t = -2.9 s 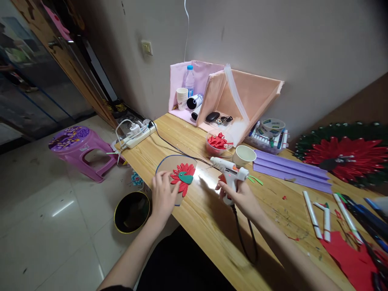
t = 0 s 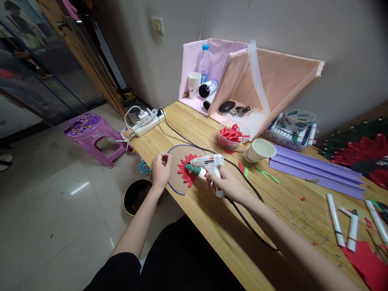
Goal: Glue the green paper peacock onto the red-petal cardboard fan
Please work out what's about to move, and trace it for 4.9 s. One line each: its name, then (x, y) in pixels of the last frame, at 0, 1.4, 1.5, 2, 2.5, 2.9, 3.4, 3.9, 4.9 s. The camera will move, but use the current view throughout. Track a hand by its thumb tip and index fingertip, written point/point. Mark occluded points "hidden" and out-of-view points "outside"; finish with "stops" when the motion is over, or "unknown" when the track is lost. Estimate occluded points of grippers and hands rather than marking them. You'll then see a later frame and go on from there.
white hot glue gun: (210, 166) (204, 161) (203, 161) (203, 161) (203, 161) (205, 161) (204, 163) (213, 161) (243, 168)
left hand: (169, 155)/(170, 157) (172, 158)/(172, 159) (172, 158)/(172, 159) (172, 158)/(172, 159) (172, 158)/(172, 159) (172, 158)/(172, 159) (172, 158)/(172, 159) (172, 159)/(173, 160) (182, 165)/(182, 165)
right hand: (205, 174)/(208, 180) (198, 168)/(205, 180) (198, 167)/(205, 180) (197, 167)/(204, 180) (197, 170)/(204, 179) (199, 170)/(206, 178) (199, 171)/(207, 181) (207, 168)/(212, 179) (239, 174)/(232, 176)

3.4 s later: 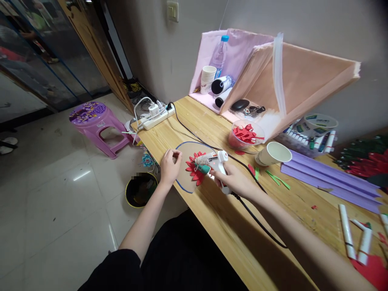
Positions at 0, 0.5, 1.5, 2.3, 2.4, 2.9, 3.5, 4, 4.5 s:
white hot glue gun: (216, 162) (226, 161) (257, 171) stops
left hand: (180, 154)/(180, 155) (181, 155)/(181, 156) (191, 162)/(191, 162) (186, 162)/(192, 161) stops
right hand: (210, 170)/(218, 181) (220, 168)/(224, 180) (251, 177)/(243, 178) (251, 178)/(243, 177) (251, 177)/(243, 178) (251, 177)/(244, 177) (251, 177)/(245, 181) stops

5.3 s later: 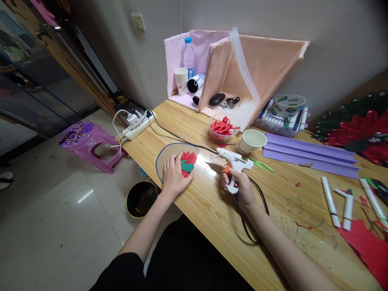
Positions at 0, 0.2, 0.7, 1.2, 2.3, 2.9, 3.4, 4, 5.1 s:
cardboard fan with red petals and green peacock: (177, 163) (176, 163) (176, 163) (176, 162) (175, 153) (178, 151) (179, 150) (180, 150) (178, 156)
white hot glue gun: (235, 163) (234, 163) (232, 165) (231, 166) (213, 168) (213, 164) (213, 164) (214, 164) (231, 165)
left hand: (190, 171)/(183, 154) (189, 170)/(183, 155) (190, 171)/(188, 161) (188, 170)/(188, 169) (180, 165)/(180, 162) (180, 163)/(179, 161) (181, 163)/(180, 160) (181, 163)/(181, 161) (186, 168)/(186, 166)
right hand: (229, 169)/(224, 171) (227, 170)/(223, 173) (225, 170)/(222, 175) (223, 172)/(220, 176) (206, 176)/(206, 180) (206, 172)/(211, 190) (206, 173)/(213, 191) (208, 174)/(214, 191) (225, 171)/(220, 174)

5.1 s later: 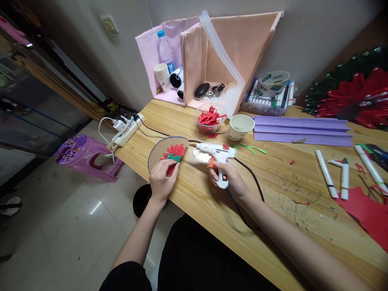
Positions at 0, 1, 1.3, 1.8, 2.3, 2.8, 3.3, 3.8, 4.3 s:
cardboard fan with red petals and green peacock: (167, 155) (168, 162) (168, 162) (168, 163) (168, 162) (168, 162) (166, 164) (160, 167) (166, 129)
white hot glue gun: (219, 155) (214, 159) (213, 160) (213, 159) (213, 160) (213, 160) (193, 131) (173, 120) hidden
left hand: (177, 166)/(177, 163) (183, 162)/(157, 152) (182, 164)/(158, 153) (182, 165)/(161, 154) (177, 165)/(159, 155) (175, 164)/(158, 155) (159, 169)/(141, 167) (149, 169)/(146, 173) (132, 122)/(137, 126)
right hand: (213, 162)/(210, 166) (213, 165)/(208, 168) (212, 166)/(209, 169) (212, 166)/(210, 170) (212, 166)/(210, 171) (212, 167)/(209, 169) (189, 142)/(191, 149) (175, 126)/(175, 121) (206, 131)/(197, 130)

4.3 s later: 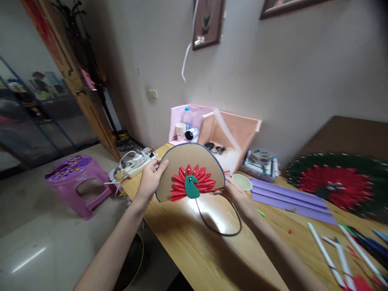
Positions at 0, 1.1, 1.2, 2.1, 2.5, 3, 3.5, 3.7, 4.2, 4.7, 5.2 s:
cardboard fan with red petals and green peacock: (190, 172) (305, 182) (303, 180) (272, 165) (301, 173) (314, 161) (310, 162) (309, 163) (302, 162) (303, 163) (270, 174)
left hand: (171, 162)/(169, 164) (291, 161)/(282, 161) (286, 160)/(278, 161) (256, 147)/(248, 149) (267, 147)/(265, 153) (320, 179)/(302, 171) (313, 178)/(298, 173) (311, 177)/(299, 173) (305, 172)/(296, 173) (305, 172)/(297, 174) unknown
right hand: (220, 181)/(212, 179) (366, 192)/(355, 191) (366, 191)/(352, 189) (354, 205)/(348, 209) (350, 195)/(338, 199) (366, 192)/(347, 186) (358, 192)/(343, 190) (359, 192)/(343, 190) (351, 193)/(335, 188) (353, 192)/(338, 186) (324, 191)/(304, 189)

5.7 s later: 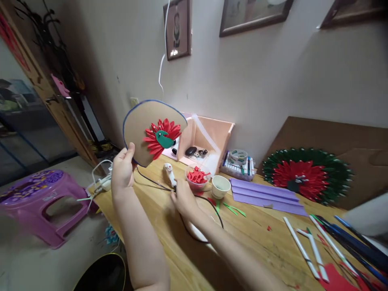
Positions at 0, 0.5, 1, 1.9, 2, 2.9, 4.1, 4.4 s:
cardboard fan with red petals and green peacock: (153, 132) (149, 137) (209, 140) (215, 139) (214, 139) (221, 147) (230, 154) (230, 155)
white hot glue gun: (170, 175) (170, 177) (287, 187) (324, 182) (343, 176) (363, 162) (319, 171) (318, 171)
left hand: (136, 143)/(139, 148) (129, 145)/(131, 145) (188, 139)/(189, 143) (197, 139)/(199, 145) (196, 139)/(197, 143) (204, 142)/(202, 146) (213, 146)/(211, 154) (213, 146)/(211, 154)
right hand: (176, 191)/(174, 184) (176, 189)/(175, 185) (243, 204)/(243, 209) (270, 199)/(273, 209) (286, 191)/(290, 207) (336, 175)/(330, 197) (293, 180)/(283, 198) (294, 181)/(282, 197)

